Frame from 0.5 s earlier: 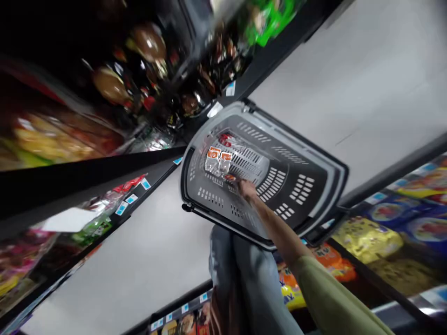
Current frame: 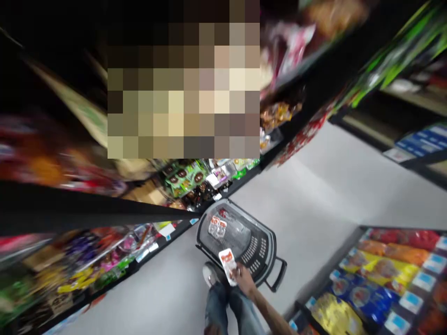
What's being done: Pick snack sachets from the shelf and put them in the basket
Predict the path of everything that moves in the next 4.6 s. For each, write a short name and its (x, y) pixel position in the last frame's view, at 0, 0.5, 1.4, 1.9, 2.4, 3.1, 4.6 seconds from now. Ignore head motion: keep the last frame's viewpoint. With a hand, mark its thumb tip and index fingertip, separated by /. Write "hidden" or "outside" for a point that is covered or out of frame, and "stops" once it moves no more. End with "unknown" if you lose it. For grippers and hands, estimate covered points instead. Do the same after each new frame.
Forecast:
orange and white snack sachet: (228, 265) outside hidden hidden hidden hidden hidden

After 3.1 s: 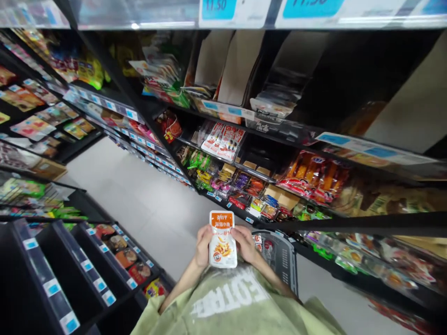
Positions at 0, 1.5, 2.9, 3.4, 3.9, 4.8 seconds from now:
left hand: (211, 227)/(221, 235) (217, 225)/(223, 232) (221, 229)/(224, 237) (219, 225)/(223, 232) (216, 224)/(220, 231) (215, 225)/(220, 232)
right hand: (231, 230)/(231, 244) (235, 232)/(233, 239) (238, 233)/(235, 234) (236, 230)/(233, 232) (233, 228)/(231, 234) (231, 229)/(228, 233)

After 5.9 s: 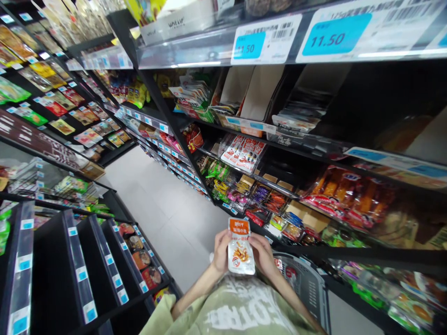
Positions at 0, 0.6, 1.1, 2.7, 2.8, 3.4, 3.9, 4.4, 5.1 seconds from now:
orange and white snack sachet: (240, 247) (241, 245) (240, 246) (241, 254) (244, 249) (239, 237) (241, 235) stops
right hand: (247, 238)/(244, 243) (247, 238)/(246, 242) (247, 239)/(246, 244) (249, 245)/(248, 254) (251, 242)/(252, 253) (250, 229)/(245, 228) (251, 228)/(246, 231) (251, 227)/(249, 233) (254, 227)/(252, 221)

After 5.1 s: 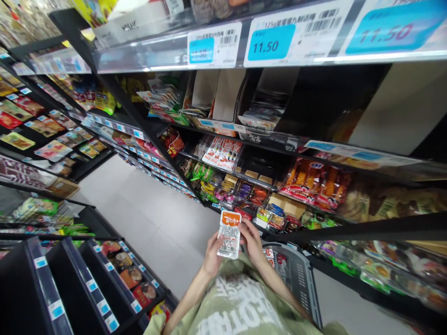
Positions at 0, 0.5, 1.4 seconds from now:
left hand: (225, 235)/(232, 229) (232, 238)/(239, 234) (224, 237)/(239, 239)
right hand: (239, 225)/(237, 219) (243, 227)/(240, 219) (245, 228)/(247, 227)

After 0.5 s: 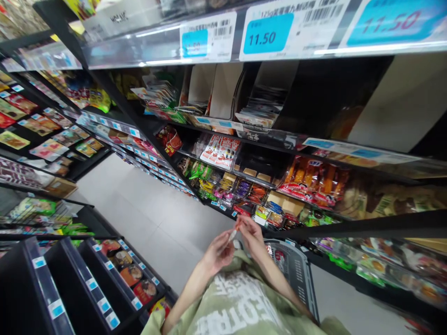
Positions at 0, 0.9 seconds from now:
right hand: (241, 226)/(238, 217) (244, 226)/(245, 226)

